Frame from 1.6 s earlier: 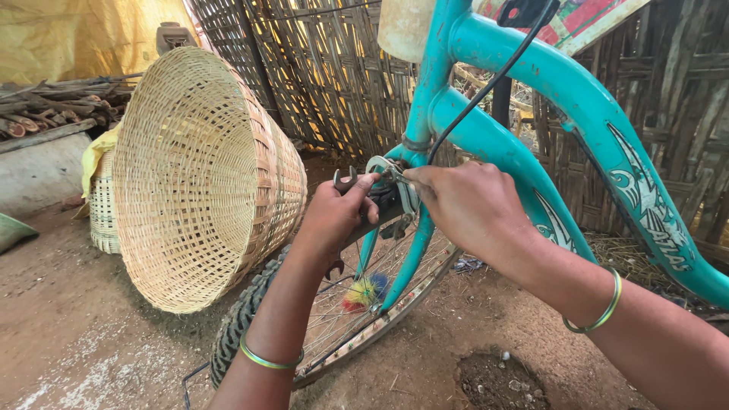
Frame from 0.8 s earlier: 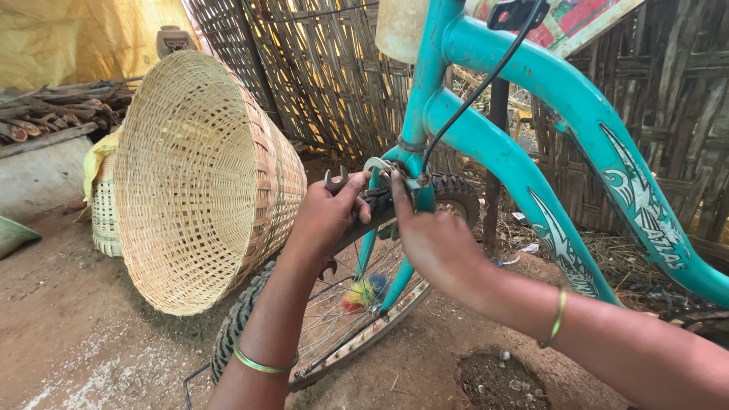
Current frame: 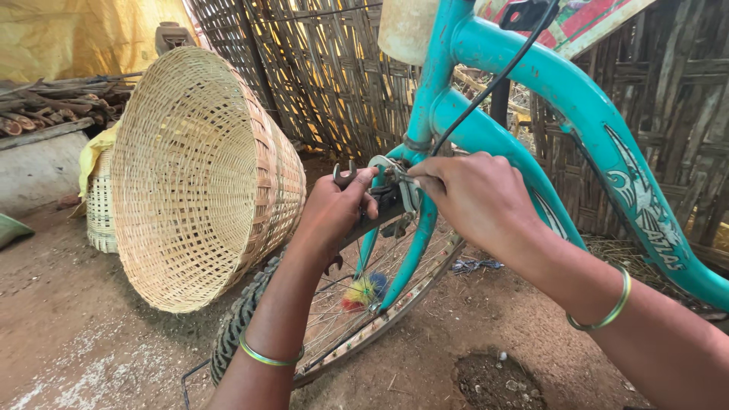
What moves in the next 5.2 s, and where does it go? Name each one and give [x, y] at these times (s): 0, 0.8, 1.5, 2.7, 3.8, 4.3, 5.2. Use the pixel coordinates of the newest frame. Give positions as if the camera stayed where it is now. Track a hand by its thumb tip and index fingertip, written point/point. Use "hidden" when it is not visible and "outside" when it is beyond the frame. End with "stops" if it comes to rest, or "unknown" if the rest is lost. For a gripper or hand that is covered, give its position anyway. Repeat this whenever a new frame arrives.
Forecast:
bunch of open-ended spanners: [339, 212] [337, 210] [336, 210] [340, 212] [401, 252] [357, 269] [443, 287]
small silver spanner: [419, 183] [406, 189] [422, 184] [411, 189] [479, 159] [465, 284] [466, 299]
left hand: [369, 171]/[381, 172] [369, 169]/[380, 180] [368, 166]/[380, 177] [370, 169]/[383, 170] [388, 179]/[409, 228] [360, 202]/[394, 234] [447, 271]/[467, 281]
right hand: [422, 180]/[414, 170] [413, 225]/[401, 171] [433, 191]/[416, 171] [426, 217]/[408, 179] [487, 188]/[489, 153] [472, 282]/[465, 266] [473, 296]/[458, 286]

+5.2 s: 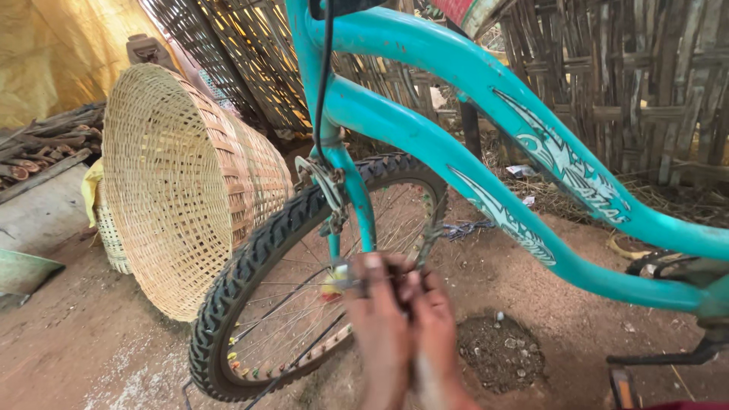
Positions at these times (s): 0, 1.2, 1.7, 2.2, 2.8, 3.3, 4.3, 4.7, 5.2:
bunch of open-ended spanners: [370, 279] [269, 306] [268, 306] [268, 307] [260, 310] [267, 311] [267, 308] [273, 309] [267, 310]
small silver spanner: [410, 285] [329, 191] [326, 186] [321, 197] [325, 190] [329, 197] [316, 184] [323, 198] [326, 207]
left hand: [372, 262]/[397, 268] [241, 281]/[271, 277] [240, 283]/[270, 277] [241, 283]/[271, 277] [234, 288]/[261, 282] [242, 286]/[268, 283] [241, 287]/[268, 281] [249, 286]/[275, 281] [243, 287]/[267, 282]
right hand: [417, 280]/[402, 272] [320, 197]/[314, 176] [319, 188]/[309, 172] [328, 213]/[302, 181] [316, 192]/[312, 177] [324, 198]/[304, 178] [307, 182]/[304, 171] [318, 202]/[305, 180] [326, 218]/[316, 191]

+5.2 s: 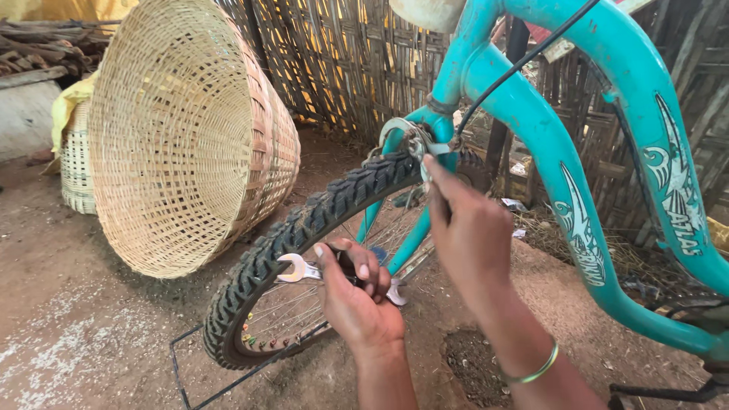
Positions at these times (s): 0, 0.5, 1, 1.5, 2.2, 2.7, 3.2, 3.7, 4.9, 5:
bunch of open-ended spanners: [339, 278] [342, 280] [345, 280] [343, 279] [344, 280] [348, 283] [348, 278] [350, 283] [406, 284] [408, 273]
small silver spanner: [434, 179] [441, 160] [439, 162] [447, 171] [442, 149] [428, 195] [436, 194] [436, 202] [527, 244] [542, 246]
left hand: [315, 248]/[344, 248] [316, 251]/[346, 250] [318, 251]/[349, 250] [317, 251]/[347, 249] [318, 252]/[348, 250] [321, 253]/[351, 253] [323, 249]/[353, 249] [324, 252]/[354, 253] [420, 267]/[441, 270] [427, 246]/[441, 253]
right hand: [431, 191]/[427, 160] [434, 161]/[428, 144] [430, 161]/[425, 145] [438, 174]/[433, 158] [437, 152]/[429, 135] [423, 198]/[415, 182] [434, 195]/[424, 178] [429, 203]/[422, 188] [542, 261]/[538, 238] [555, 260]/[549, 239]

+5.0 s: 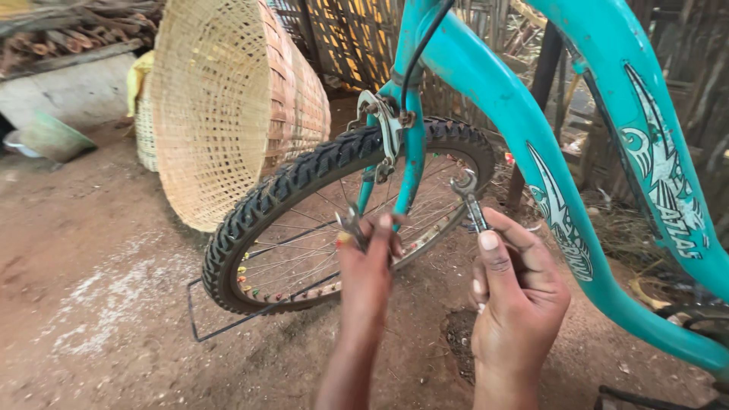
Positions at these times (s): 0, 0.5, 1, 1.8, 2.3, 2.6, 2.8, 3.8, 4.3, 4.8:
bunch of open-ended spanners: [363, 239] [318, 102] [340, 105] [302, 110] [307, 86] [329, 93] [332, 95] [296, 76] [280, 72] [265, 75]
small silver spanner: [480, 222] [506, 223] [506, 222] [448, 230] [421, 177] [381, 112] [371, 110] [373, 133] [382, 132] [379, 129]
left hand: [382, 215]/[402, 223] [351, 93]/[341, 112] [361, 96]/[358, 116] [323, 98]/[336, 112] [334, 88]/[342, 107] [345, 94]/[348, 117] [347, 94]/[349, 120] [312, 75]/[329, 92] [299, 64]/[317, 80] [284, 70]/[301, 86]
right hand: [488, 237]/[491, 216] [514, 237]/[516, 216] [515, 235]/[515, 214] [451, 244]/[448, 217] [421, 192]/[416, 164] [379, 122]/[378, 103] [370, 115]/[366, 99] [381, 153]/[368, 106] [382, 155]/[375, 110] [378, 158]/[378, 108]

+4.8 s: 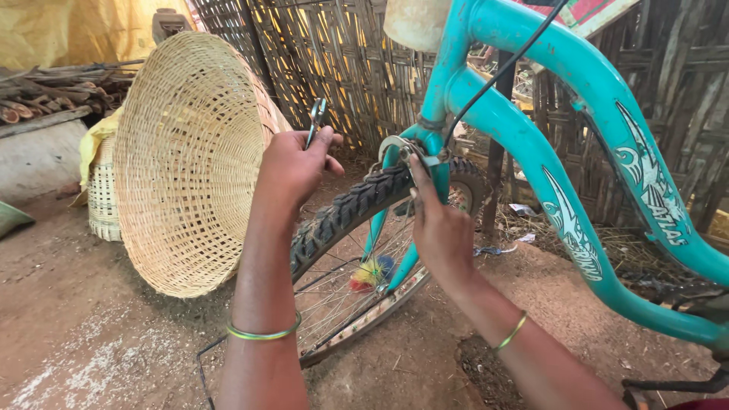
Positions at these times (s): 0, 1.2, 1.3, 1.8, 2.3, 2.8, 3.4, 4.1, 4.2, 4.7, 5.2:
bunch of open-ended spanners: [311, 136] [329, 136] [329, 134] [330, 134] [327, 134] [326, 133] [330, 133] [320, 134] [320, 134] [322, 137] [309, 136]
small silver spanner: [417, 174] [425, 149] [425, 148] [424, 149] [427, 149] [427, 152] [421, 152] [428, 169] stops
left hand: [332, 130]/[341, 142] [347, 128]/[353, 143] [346, 128]/[353, 143] [347, 129]/[355, 143] [345, 127]/[352, 141] [344, 126]/[352, 139] [346, 127]/[353, 142] [339, 129]/[348, 140] [339, 129]/[348, 141] [340, 130]/[347, 141] [330, 129]/[337, 140]
right hand: [416, 200]/[417, 156] [418, 156]/[412, 149] [421, 155]/[413, 148] [419, 154]/[411, 149] [425, 152]/[417, 149] [420, 151]/[415, 148] [422, 158]/[409, 147] [429, 171]/[422, 153] [429, 171]/[420, 151] [436, 180]/[418, 151] [434, 172]/[419, 152]

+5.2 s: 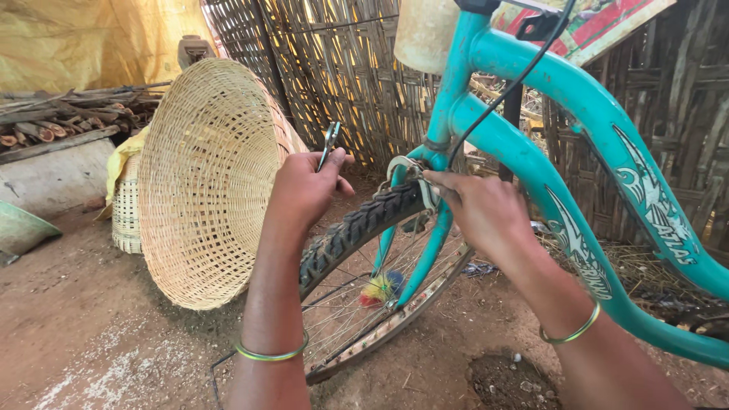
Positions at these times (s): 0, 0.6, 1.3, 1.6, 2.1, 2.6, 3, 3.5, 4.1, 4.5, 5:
bunch of open-ended spanners: [323, 157] [339, 156] [366, 157] [356, 150] [354, 148] [362, 169] [364, 170] [377, 171] [381, 172] [380, 171] [353, 143]
small silver spanner: [439, 187] [422, 150] [423, 176] [415, 175] [438, 168] [438, 175] [433, 173] [432, 173] [424, 186] [425, 181] [420, 163]
left hand: [344, 152]/[350, 161] [354, 152]/[361, 165] [400, 161]/[404, 172] [390, 149]/[400, 159] [396, 150]/[398, 165] [379, 174]/[377, 182] [375, 176]/[378, 180] [384, 178]/[392, 178] [389, 179]/[395, 178] [387, 179]/[394, 181] [396, 139]/[396, 155]
right hand: [443, 194]/[428, 174] [431, 162]/[422, 153] [439, 177]/[425, 167] [440, 184]/[430, 169] [436, 184]/[431, 155] [441, 183]/[441, 170] [433, 177]/[434, 171] [428, 175]/[429, 173] [437, 194]/[432, 182] [434, 182]/[427, 174] [422, 166]/[414, 149]

